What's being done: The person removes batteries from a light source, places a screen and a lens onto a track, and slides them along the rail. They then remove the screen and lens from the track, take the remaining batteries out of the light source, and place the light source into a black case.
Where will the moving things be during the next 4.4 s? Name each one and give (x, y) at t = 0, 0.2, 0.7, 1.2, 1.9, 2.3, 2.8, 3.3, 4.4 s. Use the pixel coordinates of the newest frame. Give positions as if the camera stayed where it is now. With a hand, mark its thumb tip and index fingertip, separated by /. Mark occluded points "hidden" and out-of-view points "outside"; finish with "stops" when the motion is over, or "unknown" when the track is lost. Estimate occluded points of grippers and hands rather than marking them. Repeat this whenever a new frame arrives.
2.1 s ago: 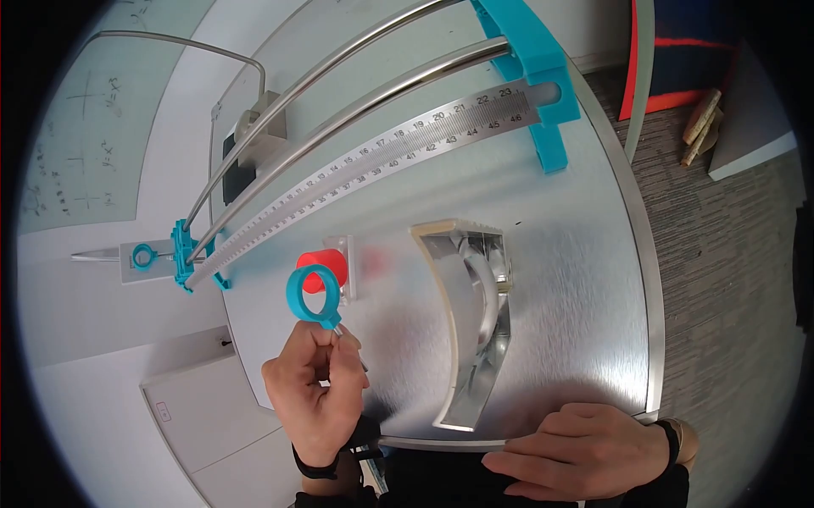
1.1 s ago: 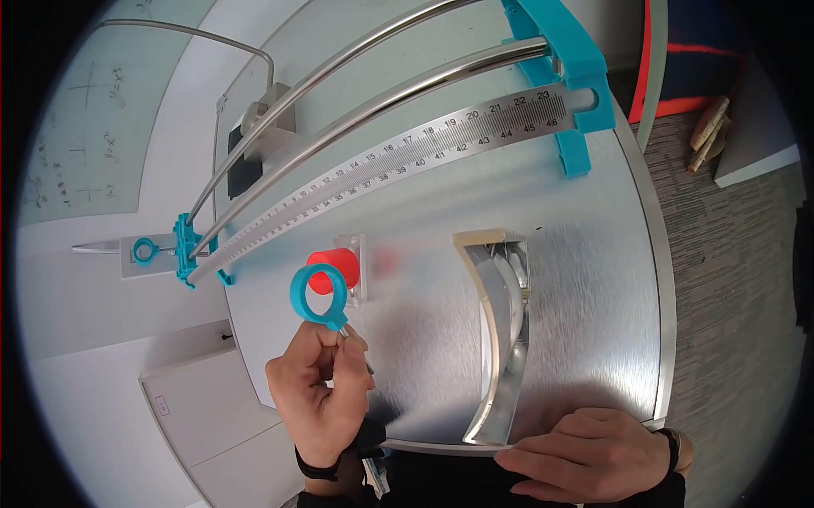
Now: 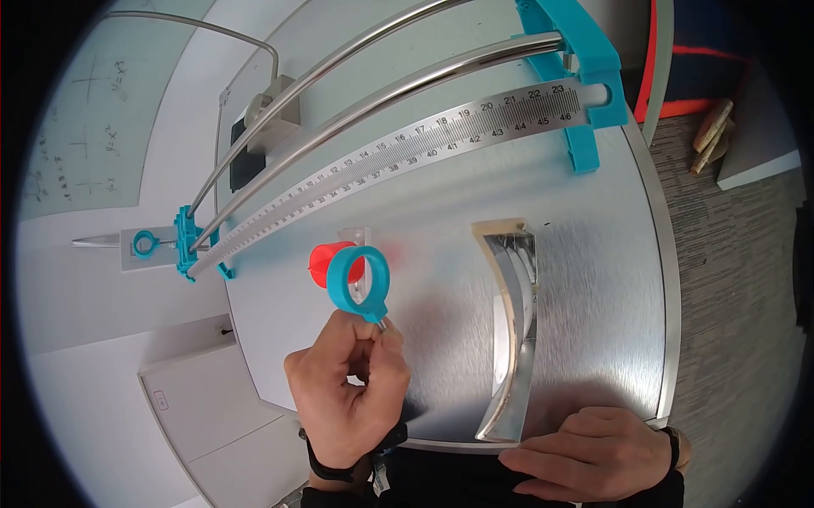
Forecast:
teal ring lens with metal rod: (359, 282) (357, 281) (375, 279) (407, 281) (427, 276) (459, 273) (440, 331) (384, 342) (381, 342)
left hand: (385, 334)/(376, 347) (388, 334)/(378, 345) (402, 336)/(390, 347) (426, 344)/(411, 352) (444, 344)/(431, 348) (452, 349)/(437, 353) (402, 393)/(385, 400) (360, 399)/(352, 397) (136, 270)/(131, 257)
right hand: (530, 485)/(513, 456) (532, 485)/(515, 456) (533, 485)/(516, 457) (520, 485)/(508, 453) (520, 486)/(508, 454) (520, 483)/(507, 452) (515, 464)/(508, 445) (466, 452)/(467, 435) (191, 231)/(187, 208)

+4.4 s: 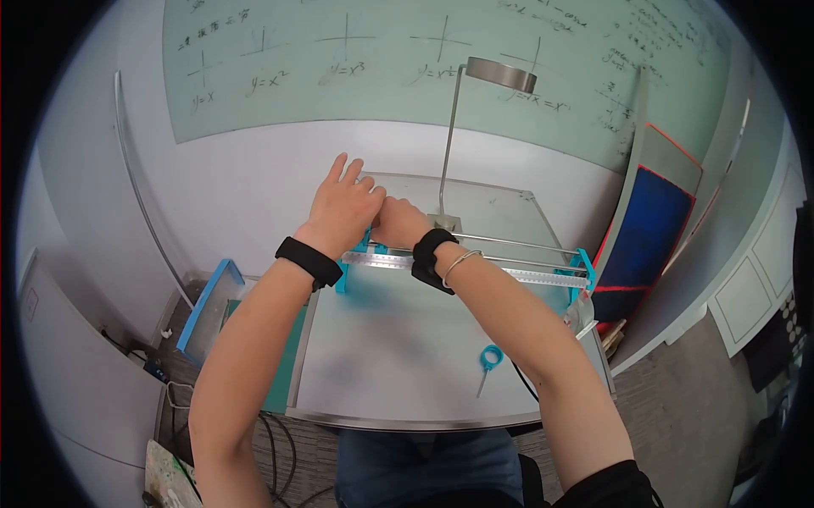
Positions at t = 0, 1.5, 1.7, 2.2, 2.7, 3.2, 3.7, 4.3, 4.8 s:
teal ring lens with metal rod: hidden hidden hidden hidden (423, 300) (444, 332) (437, 330) stops
red candle: (498, 309) (498, 309) (498, 309) (498, 309) (498, 309) (499, 309) (514, 318) (532, 330) (532, 330)
large lens in clear frame: (581, 317) (581, 317) (581, 317) (581, 317) (581, 317) (581, 317) (581, 317) (574, 322) (562, 332)
left hand: (359, 204)/(370, 196) (356, 203)/(367, 196) (357, 204)/(367, 197) (355, 196)/(364, 189) (419, 304)/(422, 286) (436, 340)/(437, 326) (504, 333)/(499, 319) (505, 331)/(501, 325) (511, 337)/(515, 330)
right hand: (377, 235)/(381, 221) (375, 238)/(387, 232) (377, 239)/(392, 233) (376, 242)/(383, 233) (419, 217)/(424, 215) (497, 319)/(506, 304) (521, 330)/(522, 322) (577, 311)/(587, 289) (577, 332)/(579, 321)

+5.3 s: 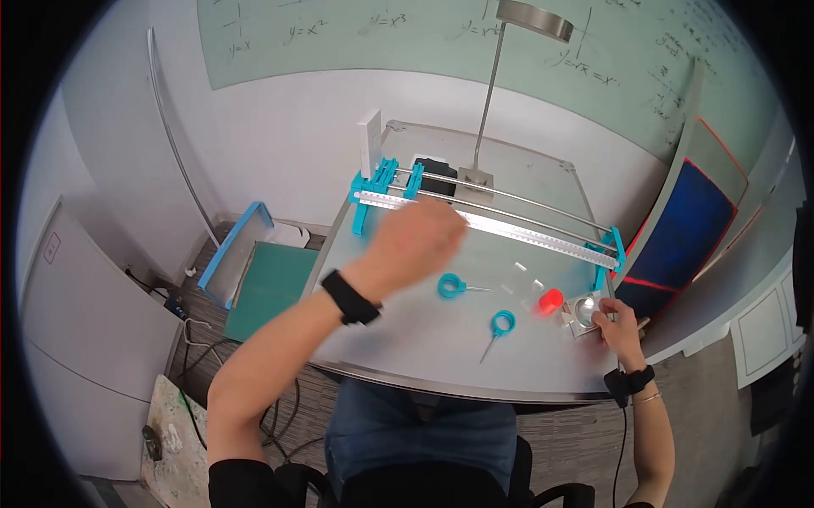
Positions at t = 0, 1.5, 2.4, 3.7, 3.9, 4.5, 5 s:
white light source box: (370, 142) (351, 107) (483, 331) (478, 343) (479, 345) (472, 339) (473, 337)
left hand: (456, 235)/(459, 231) (365, 110)/(369, 99) (474, 341)/(480, 312) (471, 348)/(465, 316) (478, 346)/(472, 317) (474, 340)/(468, 315) (474, 337)/(468, 313)
right hand: (596, 317)/(601, 306) (370, 198)/(391, 159) (491, 360)/(492, 331) (471, 374)/(486, 320) (470, 378)/(490, 327) (466, 371)/(480, 321) (465, 370)/(480, 320)

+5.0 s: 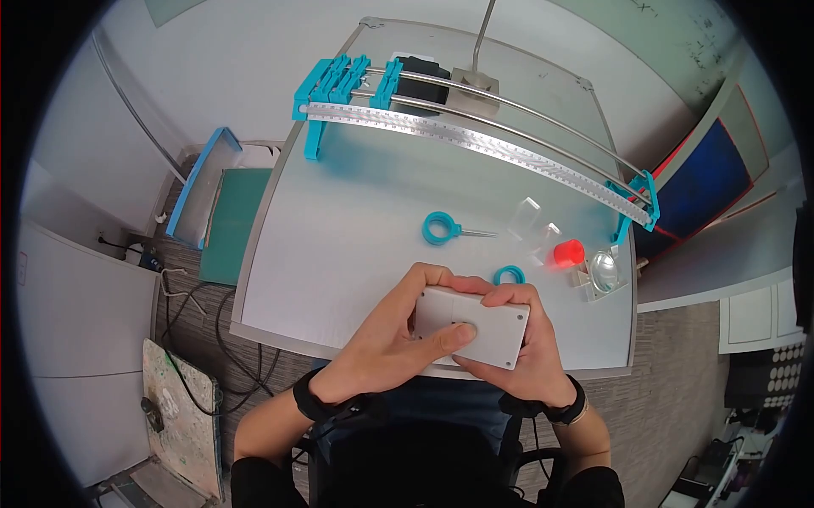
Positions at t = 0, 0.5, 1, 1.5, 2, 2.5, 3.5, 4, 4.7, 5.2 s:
white light source box: (471, 328) (469, 328) (476, 331) (476, 336) (482, 335) (489, 317) (488, 321) (492, 331) (501, 325) (519, 330)
white battery cover: (434, 317) (431, 317) (437, 319) (438, 324) (441, 319) hidden hidden (361, 284) stops
red battery: hidden hidden hidden hidden hidden hidden (456, 317) (455, 323) (471, 324) (495, 326)
left hand: (473, 333)/(465, 286) (453, 329)/(456, 287) (452, 334)/(460, 290) (455, 340)/(460, 296) (442, 332)/(462, 279) (444, 319)/(455, 284) (411, 311)/(425, 279) (458, 337)/(466, 307) (456, 322)/(461, 306) (496, 261)/(499, 252)
right hand: (458, 366)/(484, 305) (459, 369)/(482, 303) (462, 373)/(491, 310) (463, 369)/(485, 317) (459, 364)/(486, 313) (464, 351)/(497, 284) (477, 363)/(503, 292) (479, 372)/(501, 298) (487, 366)/(511, 294) (505, 368)/(531, 303)

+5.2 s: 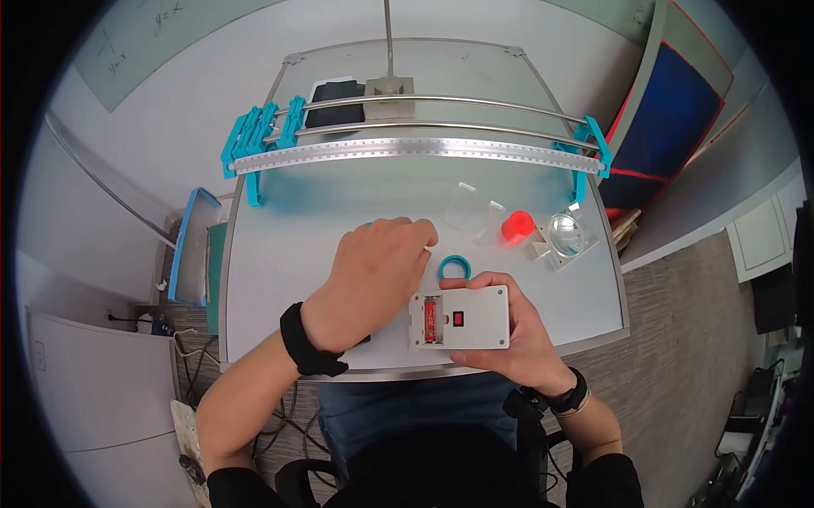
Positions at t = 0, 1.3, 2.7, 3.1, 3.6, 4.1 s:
white light source box: (459, 319) (463, 325) (463, 323) (465, 312) (487, 311) (468, 341)
red battery: (430, 320) (433, 315) (433, 309) (383, 274) (387, 267) (387, 267)
left hand: (422, 256)/(423, 245) (424, 348)/(424, 342) (414, 344)/(425, 323) (368, 297)/(374, 278) (396, 329)/(396, 307) (427, 379)/(431, 318)
right hand: (455, 360)/(465, 289) (457, 367)/(466, 298) (454, 366)/(463, 294) (453, 351)/(475, 281) (473, 352)/(507, 279) (458, 383)/(477, 310)

